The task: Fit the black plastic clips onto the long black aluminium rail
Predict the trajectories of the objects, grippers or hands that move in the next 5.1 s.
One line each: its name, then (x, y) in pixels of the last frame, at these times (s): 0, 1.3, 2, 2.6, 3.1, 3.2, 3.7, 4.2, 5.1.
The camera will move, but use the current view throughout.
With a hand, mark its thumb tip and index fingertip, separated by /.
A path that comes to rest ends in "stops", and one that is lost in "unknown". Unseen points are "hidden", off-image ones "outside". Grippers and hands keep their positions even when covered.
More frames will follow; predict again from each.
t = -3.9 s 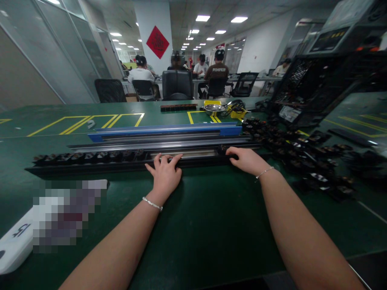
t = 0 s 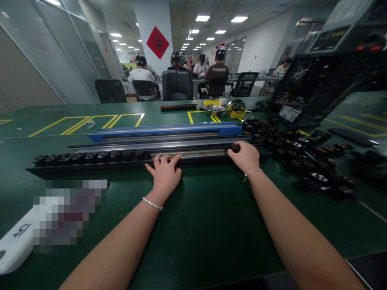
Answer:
black plastic clip: (236, 147) (239, 148) (241, 147) (243, 147) (244, 147) (244, 147) (245, 147) (247, 146) (251, 146)
right hand: (230, 150)/(233, 147) (233, 150)/(236, 147) (235, 150)/(238, 146) (237, 149)/(239, 148) (239, 149)/(241, 147) (239, 149)/(241, 146) (241, 149)/(243, 145) (242, 149)/(245, 144) (246, 149)/(249, 143)

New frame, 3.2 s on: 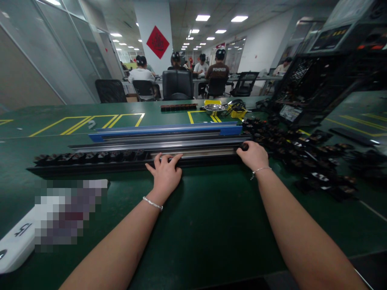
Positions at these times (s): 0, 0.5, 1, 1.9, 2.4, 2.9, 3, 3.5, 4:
black plastic clip: (244, 147) (246, 146) (248, 146) (252, 145) (255, 145) (258, 145) (259, 145) (260, 145) (265, 145)
right hand: (240, 149)/(242, 146) (241, 149)/(243, 145) (242, 149)/(245, 144) (247, 149)/(249, 143) (250, 148)/(253, 143) (253, 148)/(256, 143) (253, 149)/(257, 143) (254, 148)/(258, 142) (259, 148)/(264, 143)

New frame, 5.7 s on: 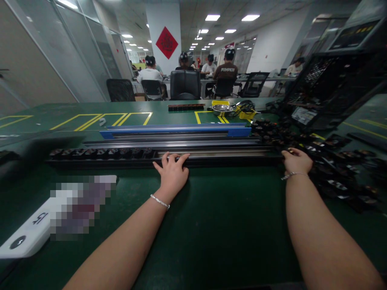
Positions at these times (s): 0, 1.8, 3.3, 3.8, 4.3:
black plastic clip: (148, 152) (151, 152) (157, 152) (158, 152) (162, 151)
left hand: (183, 168)/(188, 155) (163, 158)/(158, 152) (168, 159)/(164, 152) (169, 159)/(166, 151) (170, 158)/(169, 152)

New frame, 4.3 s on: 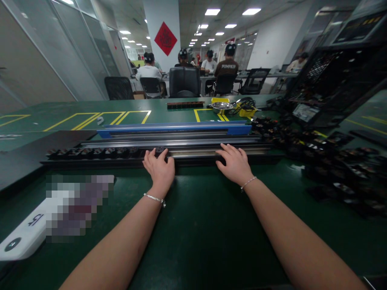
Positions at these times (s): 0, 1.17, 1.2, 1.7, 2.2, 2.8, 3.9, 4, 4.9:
black plastic clip: (160, 151) hidden hidden (166, 150) (167, 150) (170, 150) (172, 149) stops

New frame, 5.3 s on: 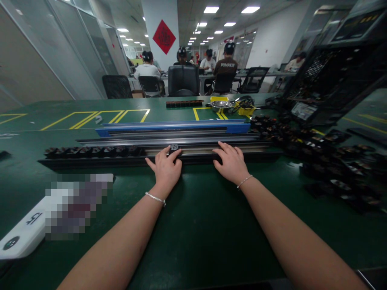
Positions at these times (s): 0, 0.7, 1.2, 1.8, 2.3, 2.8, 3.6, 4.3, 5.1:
black plastic clip: (175, 147) (177, 147) (179, 147) (182, 148) (184, 148) (184, 148) (186, 149) stops
right hand: (215, 160)/(212, 151) (199, 166)/(191, 153) (198, 166)/(190, 152) (199, 166)/(190, 152) (199, 167)/(190, 153) (198, 166)/(191, 153) stops

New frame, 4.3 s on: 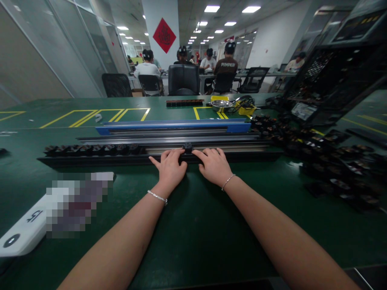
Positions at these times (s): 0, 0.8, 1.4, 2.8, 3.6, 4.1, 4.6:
black plastic clip: (188, 147) (190, 148) (192, 148) (195, 148) (197, 147) stops
right hand: (201, 163)/(193, 152) (201, 163)/(194, 153) (202, 162)/(195, 152) (204, 161)/(198, 153) (206, 159)/(200, 153) (207, 159)/(200, 153) (209, 158)/(202, 153)

